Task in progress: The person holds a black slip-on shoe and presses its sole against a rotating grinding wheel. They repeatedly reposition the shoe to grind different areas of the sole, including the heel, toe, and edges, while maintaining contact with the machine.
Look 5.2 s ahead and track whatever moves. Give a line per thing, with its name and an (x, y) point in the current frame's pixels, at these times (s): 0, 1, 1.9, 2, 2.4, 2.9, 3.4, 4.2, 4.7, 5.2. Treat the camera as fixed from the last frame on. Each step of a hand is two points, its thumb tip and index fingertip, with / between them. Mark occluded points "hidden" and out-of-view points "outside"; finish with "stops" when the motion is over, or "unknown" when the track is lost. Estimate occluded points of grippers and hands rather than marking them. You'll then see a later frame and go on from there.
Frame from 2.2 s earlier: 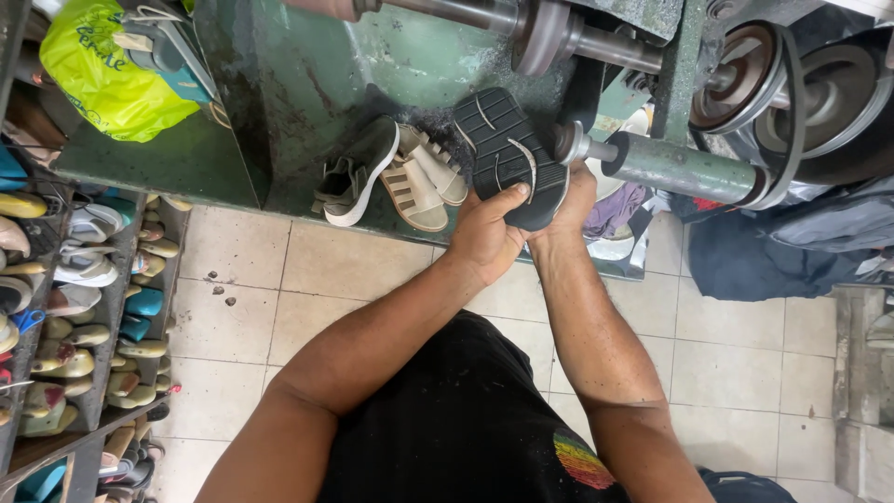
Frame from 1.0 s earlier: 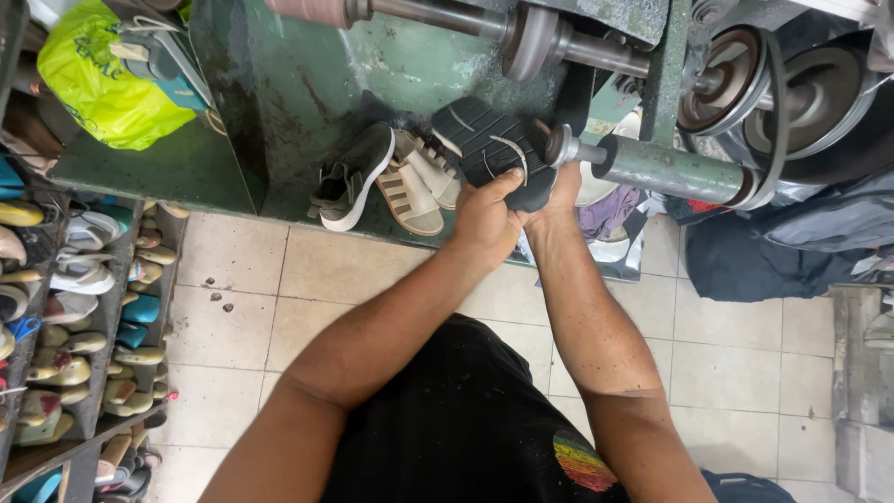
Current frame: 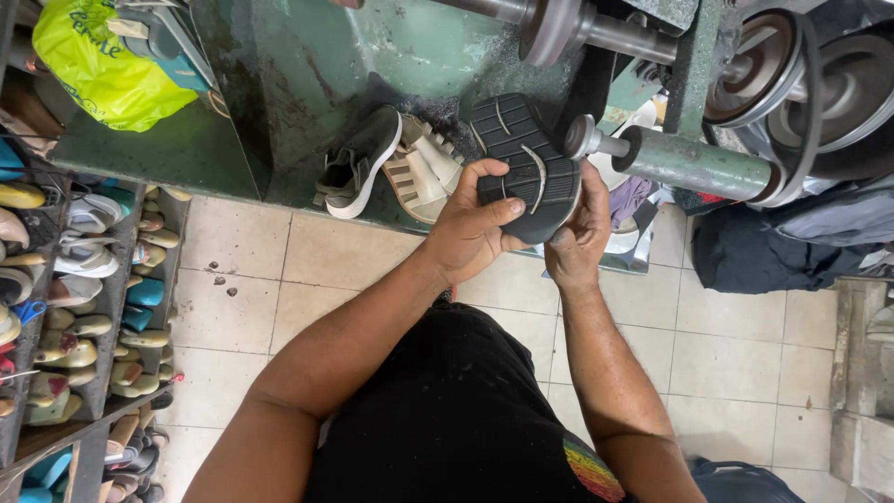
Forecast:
black-soled slip-on shoe: (525, 166) (514, 155) stops
left hand: (520, 205)/(505, 169) (528, 173)/(498, 160) (531, 160)/(495, 154) (532, 159)/(497, 153) (524, 169)/(491, 159) (529, 175)/(497, 165) (532, 167)/(499, 160) (533, 163)/(497, 161) (533, 158)/(497, 157) (534, 154)/(496, 155)
right hand: (565, 235)/(589, 164) (579, 169)/(562, 137) (575, 154)/(557, 123) (576, 150)/(556, 124) (570, 160)/(556, 129) (580, 165)/(560, 134) (580, 154)/(560, 127) (578, 150)/(558, 126) stops

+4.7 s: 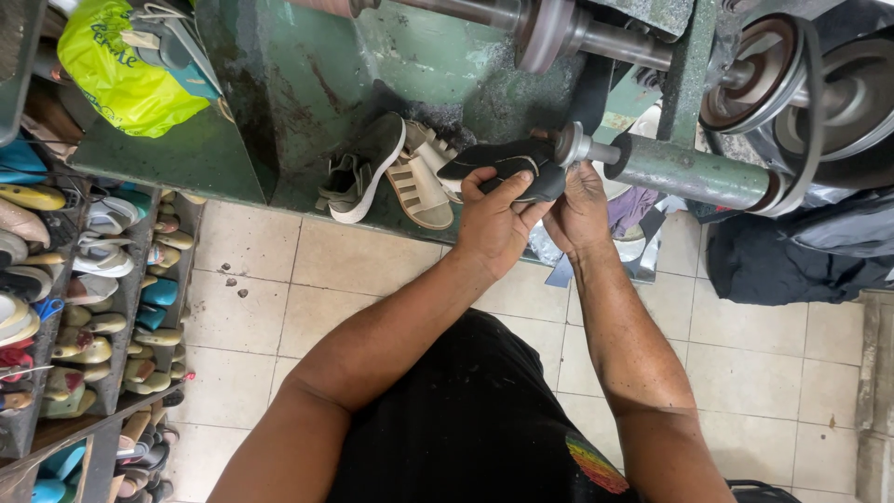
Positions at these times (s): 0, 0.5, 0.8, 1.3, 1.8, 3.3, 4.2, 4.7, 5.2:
black-soled slip-on shoe: (506, 165) (506, 165) (506, 164) (508, 160) (513, 158) (503, 164) (529, 170) stops
left hand: (525, 168)/(490, 167) (526, 164)/(490, 164) (526, 162)/(491, 162) (528, 156)/(492, 156) (526, 156)/(494, 148) (523, 171)/(491, 165) (527, 156)/(497, 155) (530, 151)/(505, 154) (535, 152)/(518, 159)
right hand: (569, 160)/(551, 137) (571, 158)/(552, 138) (571, 164)/(554, 143) (569, 160)/(554, 139) (564, 166)/(556, 143) (566, 169)/(551, 139) (567, 169)/(564, 152) (567, 167)/(565, 157) (566, 164)/(567, 161)

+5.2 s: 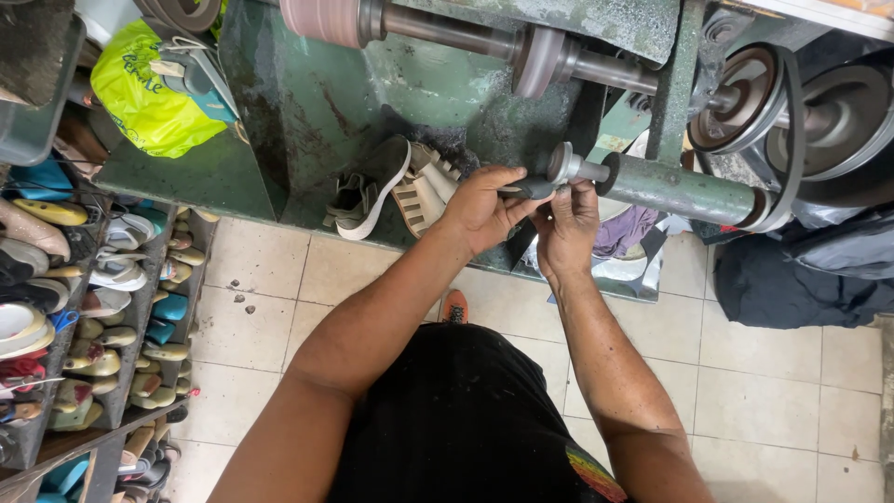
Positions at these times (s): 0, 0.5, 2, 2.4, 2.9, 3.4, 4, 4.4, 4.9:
black-soled slip-on shoe: (531, 187) (530, 185) (526, 188) (531, 193) (533, 191) (532, 190) (535, 201) (489, 209) (425, 237)
left hand: (531, 169)/(516, 175) (528, 165)/(519, 173) (519, 182)/(502, 174) (520, 177)/(506, 175) (521, 177)/(516, 185) (521, 171)/(523, 186) (519, 182)/(522, 197) (480, 241)/(475, 205) (421, 292)/(400, 233)
right hand: (562, 181)/(563, 178) (563, 184)/(565, 184) (553, 198)/(566, 173) (558, 190)/(568, 171) (558, 185)/(566, 175) (560, 181)/(570, 177) (554, 208)/(580, 191) (526, 249)/(549, 215) (458, 297)/(478, 265)

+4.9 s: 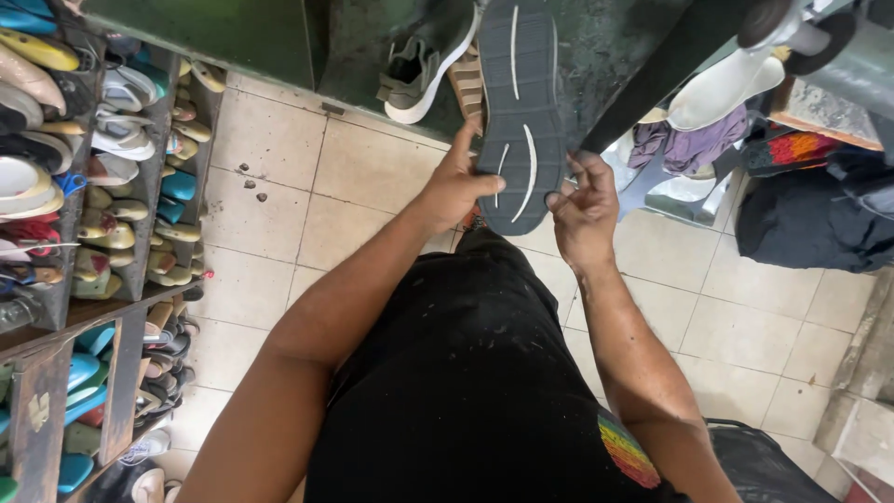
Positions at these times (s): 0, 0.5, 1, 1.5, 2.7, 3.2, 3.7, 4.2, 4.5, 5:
black-soled slip-on shoe: (520, 119) (513, 146) (523, 248) (549, 227) (649, 130) (659, 126) (653, 131) (662, 130) (668, 130) (654, 136)
left hand: (505, 185)/(486, 113) (481, 222)/(473, 149) (477, 204)/(515, 157) (544, 216)/(546, 165) (655, 113)/(652, 44) (666, 105)/(660, 33) (666, 99)/(653, 26) (670, 100)/(664, 24) (677, 100)/(672, 23) (664, 101)/(657, 22)
right hand: (548, 194)/(581, 159) (531, 234)/(560, 201) (601, 259)/(599, 231) (588, 259)/(592, 211) (665, 154)/(694, 103) (675, 146)/(704, 91) (677, 143)/(704, 88) (679, 143)/(717, 81) stops

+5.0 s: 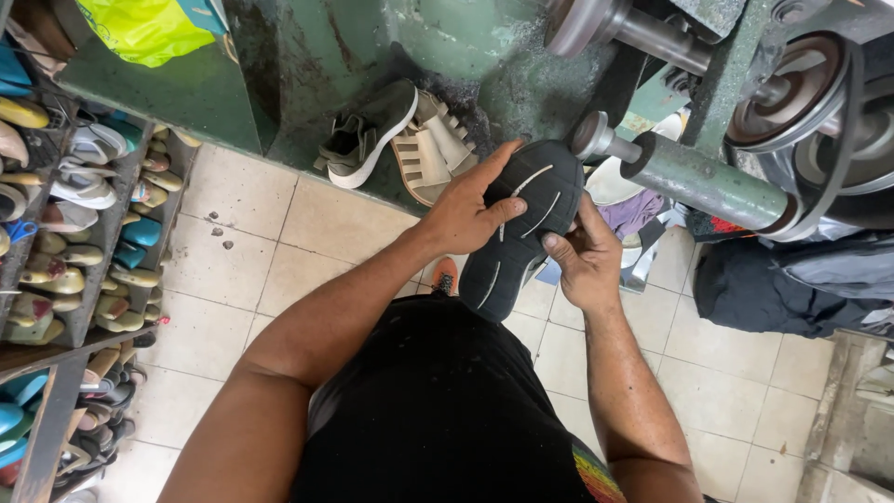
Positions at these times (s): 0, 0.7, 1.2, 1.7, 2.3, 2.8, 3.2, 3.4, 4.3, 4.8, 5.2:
black-soled slip-on shoe: (524, 226) (497, 228) (496, 235) (498, 240) (505, 226) (498, 265) (498, 254) (501, 254) (520, 231) (537, 207) (542, 202)
left hand: (526, 199)/(516, 134) (521, 165)/(520, 109) (519, 181)/(519, 119) (519, 181)/(520, 121) (535, 151)/(521, 106) (500, 268)/(483, 179) (469, 286)/(463, 190) (473, 284)/(465, 185) (493, 262)/(474, 172) (519, 239)/(485, 157) (528, 230)/(485, 148)
right hand: (549, 232)/(576, 181) (546, 217)/(572, 162) (536, 231)/(570, 176) (549, 231)/(573, 178) (568, 195)/(571, 149) (551, 252)/(571, 203) (555, 235)/(574, 186) (561, 228)/(578, 178) (579, 192)/(579, 154) (583, 167)/(579, 138) (575, 152)/(563, 129)

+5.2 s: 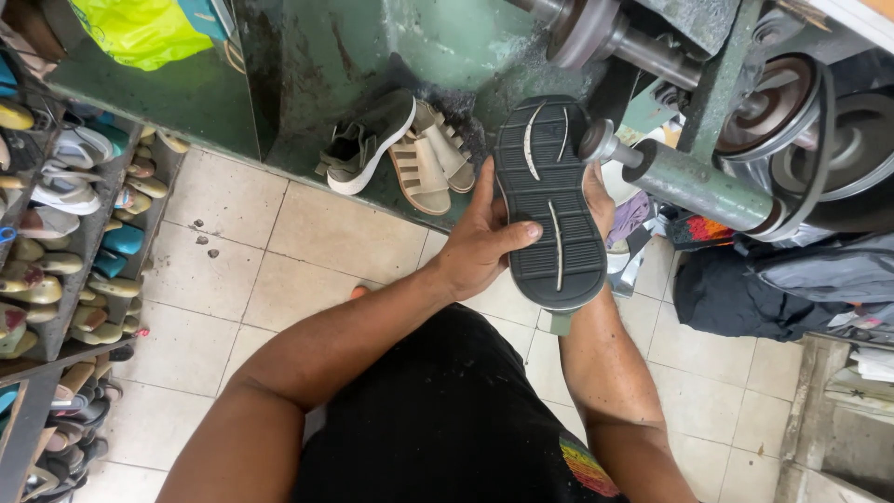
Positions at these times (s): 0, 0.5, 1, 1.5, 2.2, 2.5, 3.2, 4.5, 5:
black-soled slip-on shoe: (549, 203) (555, 180) (541, 160) (547, 176) (555, 157) (549, 149) (543, 143) (502, 179) (494, 223)
left hand: (539, 228)/(493, 151) (546, 194)/(500, 131) (532, 144)/(511, 115) (538, 231)/(537, 157) (548, 187)/(542, 128) (550, 165)/(541, 118) (546, 162)/(533, 118) (515, 226)/(494, 170) (489, 264)/(494, 215)
right hand: (580, 156)/(568, 134) (578, 167)/(569, 146) (562, 162)/(567, 139) (512, 268)/(577, 210) (529, 238)/(588, 184) (527, 215)/(577, 168) (532, 207)/(570, 161) (577, 191)/(554, 172) (567, 200)/(512, 181)

